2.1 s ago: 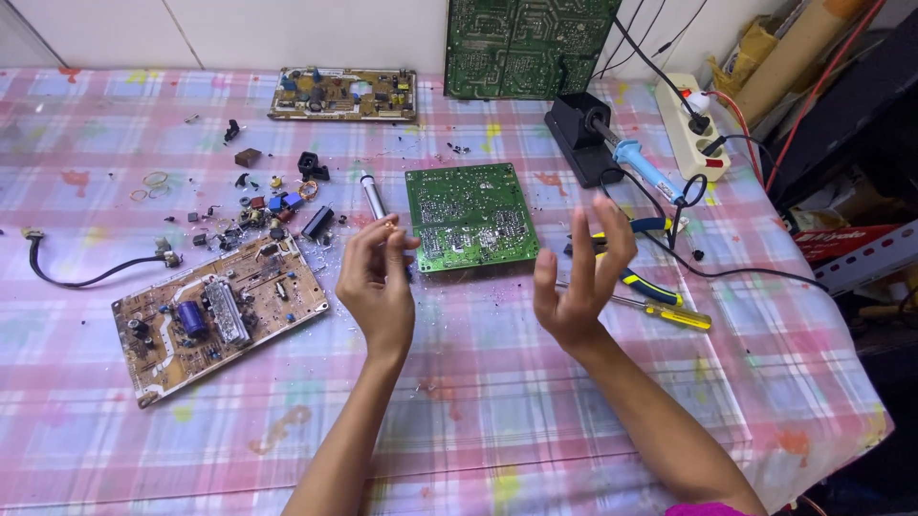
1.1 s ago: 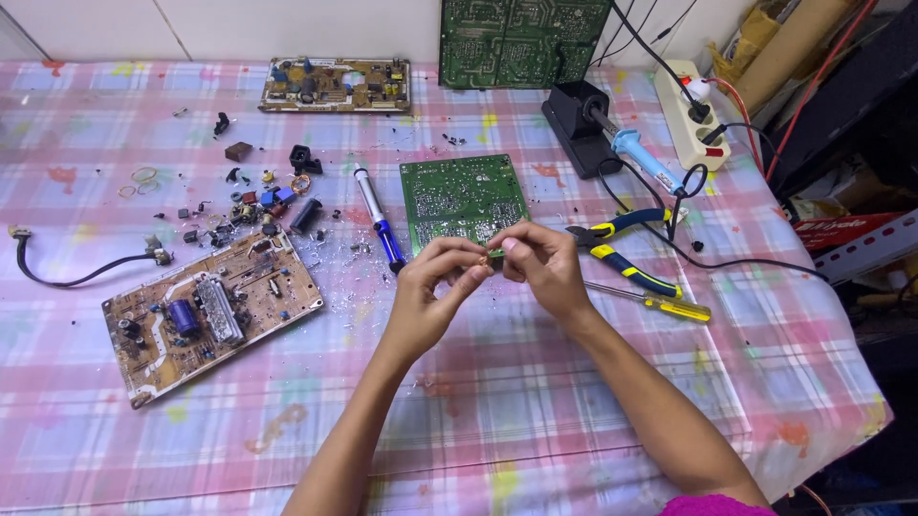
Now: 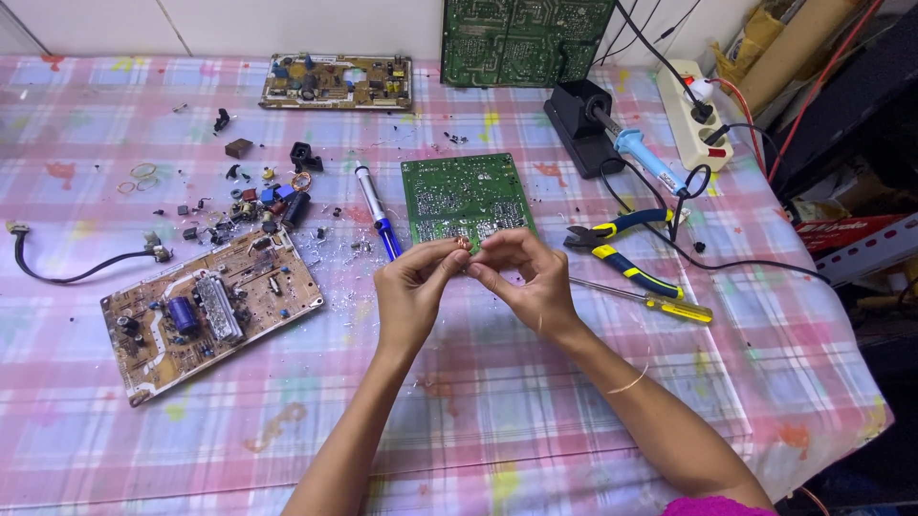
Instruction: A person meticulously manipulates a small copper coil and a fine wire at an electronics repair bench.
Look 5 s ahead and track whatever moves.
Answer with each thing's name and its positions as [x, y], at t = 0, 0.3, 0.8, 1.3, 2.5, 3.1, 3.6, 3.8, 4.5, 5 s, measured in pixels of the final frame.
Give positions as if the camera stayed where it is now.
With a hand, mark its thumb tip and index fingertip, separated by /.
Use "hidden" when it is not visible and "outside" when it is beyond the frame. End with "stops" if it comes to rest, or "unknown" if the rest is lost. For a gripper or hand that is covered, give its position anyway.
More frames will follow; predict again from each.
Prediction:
right hand: [470, 271]/[481, 244] [468, 266]/[474, 246] [474, 262]/[474, 253] [475, 260]/[483, 242] [484, 257]/[483, 231] [475, 261]/[476, 233] [478, 255]/[477, 238] [476, 255]/[472, 243] [482, 255]/[473, 254] [472, 263]/[475, 254]

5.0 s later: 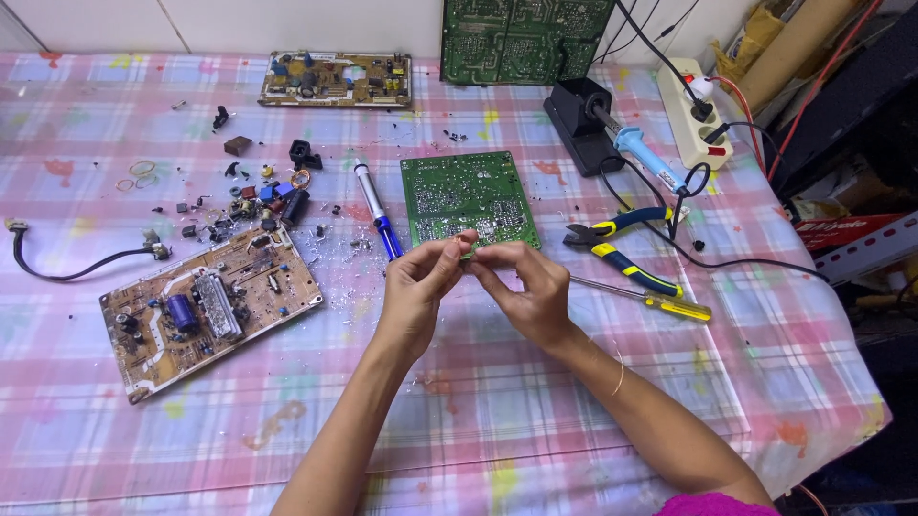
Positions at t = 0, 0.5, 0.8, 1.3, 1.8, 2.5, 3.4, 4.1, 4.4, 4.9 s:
small copper wire coil: [465, 244] [462, 242] [463, 245] [480, 259] [481, 260] [465, 249] [468, 247] [478, 255] [428, 226] [473, 252]
left hand: [461, 242]/[472, 243] [463, 243]/[472, 246] [463, 245]/[471, 248] [488, 262]/[495, 257] [484, 266]/[486, 263] [469, 253]/[472, 251] [470, 251]/[482, 246] [486, 257]/[492, 257] [427, 234]/[439, 232] [472, 257]/[483, 260]
right hand: [472, 262]/[476, 252] [483, 243]/[486, 245] [488, 239]/[480, 236] [495, 236]/[493, 234] [497, 238]/[493, 234] [474, 261]/[478, 243] [481, 261]/[478, 236] [486, 253]/[482, 244] [467, 264]/[459, 260] [484, 245]/[484, 238]

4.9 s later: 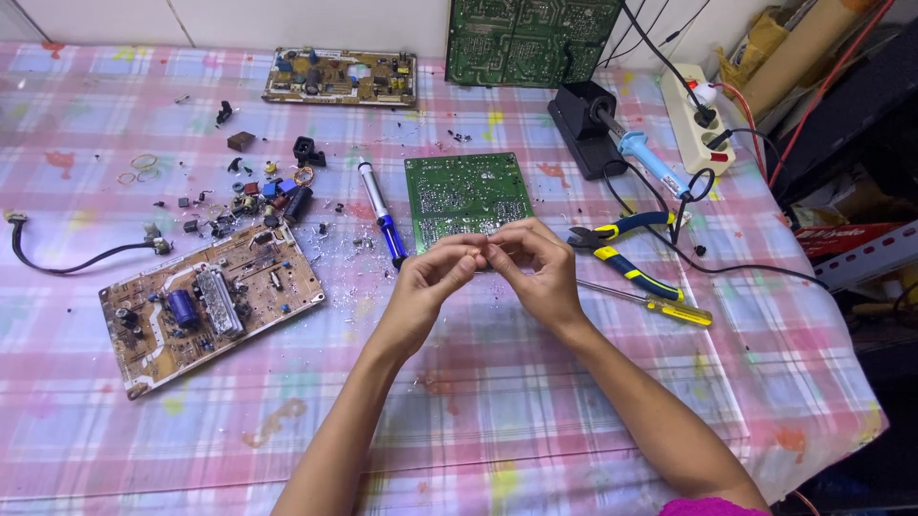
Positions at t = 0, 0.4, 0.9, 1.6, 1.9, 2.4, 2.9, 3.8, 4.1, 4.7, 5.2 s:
small copper wire coil: [478, 252] [482, 257] [478, 252] [463, 242] [467, 242] [461, 242] [488, 262] [466, 240] stops
left hand: [478, 257]/[488, 260] [483, 265]/[488, 257] [478, 257]/[482, 255] [463, 252]/[467, 250] [467, 252]/[473, 251] [462, 246]/[476, 251] [483, 270]/[491, 267] [466, 252]/[468, 248] [466, 249]/[470, 246] [476, 248]/[478, 233] [470, 239]/[481, 230]
right hand: [489, 245]/[489, 238] [503, 239]/[495, 231] [492, 245]/[489, 229] [474, 263]/[470, 245] [482, 252]/[479, 238] [480, 254]/[477, 244] [496, 239]/[492, 236] [478, 262]/[474, 246] [485, 255]/[480, 241] [470, 269]/[472, 259] [476, 255]/[478, 252]

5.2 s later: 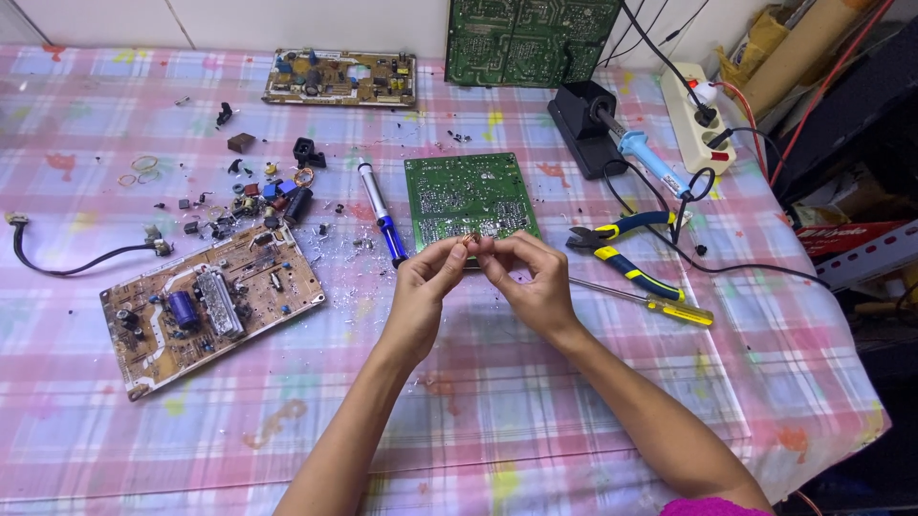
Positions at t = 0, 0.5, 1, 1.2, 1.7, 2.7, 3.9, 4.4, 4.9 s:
small copper wire coil: [465, 241] [477, 250] [486, 259] [483, 254] [469, 242] [468, 241] [472, 242] [466, 238] [476, 245]
left hand: [470, 239]/[481, 230] [482, 250]/[492, 243] [485, 263]/[492, 260] [479, 263]/[483, 257] [469, 254]/[472, 248] [465, 253]/[469, 248] [472, 243]/[484, 244] [465, 240]/[474, 243] [482, 247]/[493, 245]
right hand: [476, 255]/[478, 252] [499, 238]/[492, 240] [498, 237]/[497, 237] [492, 244]/[489, 240] [481, 260]/[478, 247] [479, 263]/[475, 249] [477, 262]/[487, 256] [488, 251]/[485, 247] [462, 282]/[465, 281]

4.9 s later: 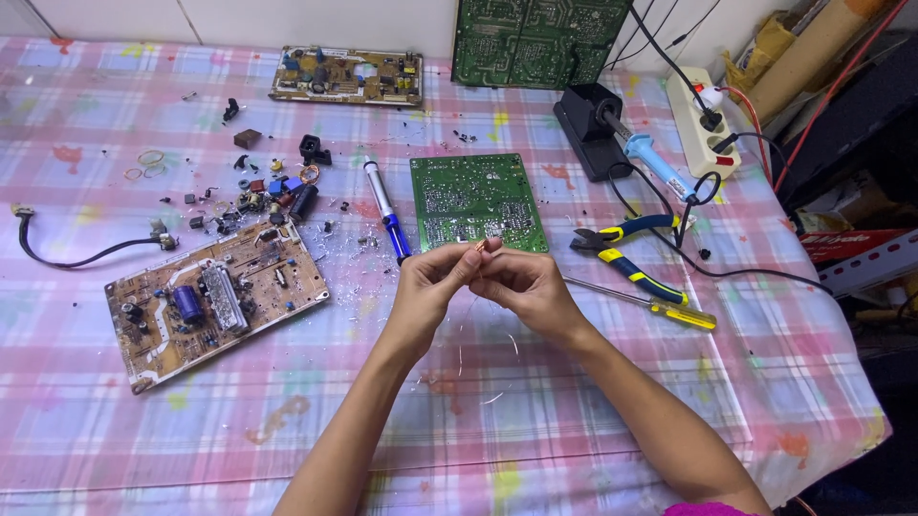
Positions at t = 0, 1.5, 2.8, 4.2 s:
small copper wire coil: [482, 245] [490, 254] [476, 244] [444, 226]
left hand: [488, 247]/[499, 244] [495, 261]/[501, 261] [473, 248]/[481, 249] [435, 231]/[454, 232]
right hand: [468, 281]/[471, 280] [511, 247]/[513, 240] [475, 291]/[472, 284] [489, 256]/[494, 244]

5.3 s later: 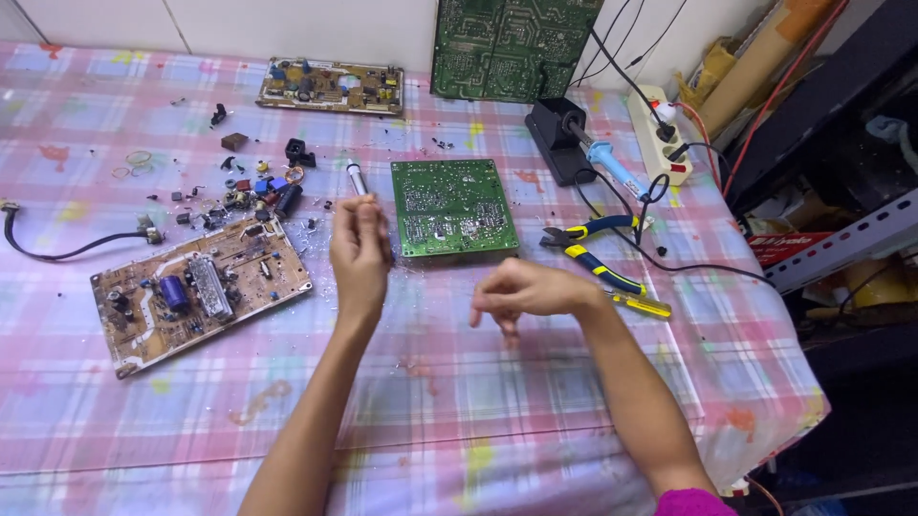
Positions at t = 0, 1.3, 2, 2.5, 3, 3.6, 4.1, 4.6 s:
small copper wire coil: [367, 199] [433, 79] [408, 106] [387, 112] [384, 116] [283, 113] [224, 114] [185, 118]
left hand: [366, 206]/[379, 209] [422, 93]/[446, 101] [397, 118]/[418, 121] [377, 122]/[398, 126] [374, 126]/[393, 131] [273, 128]/[292, 123] [214, 135]/[237, 124] [187, 143]/[197, 132]
right hand: [474, 301]/[476, 326] [565, 307]/[554, 258] [472, 241]/[449, 220] [495, 224]/[487, 214] [532, 199]/[557, 162] [552, 203]/[597, 163] [562, 198]/[583, 161] [502, 217]/[510, 194]

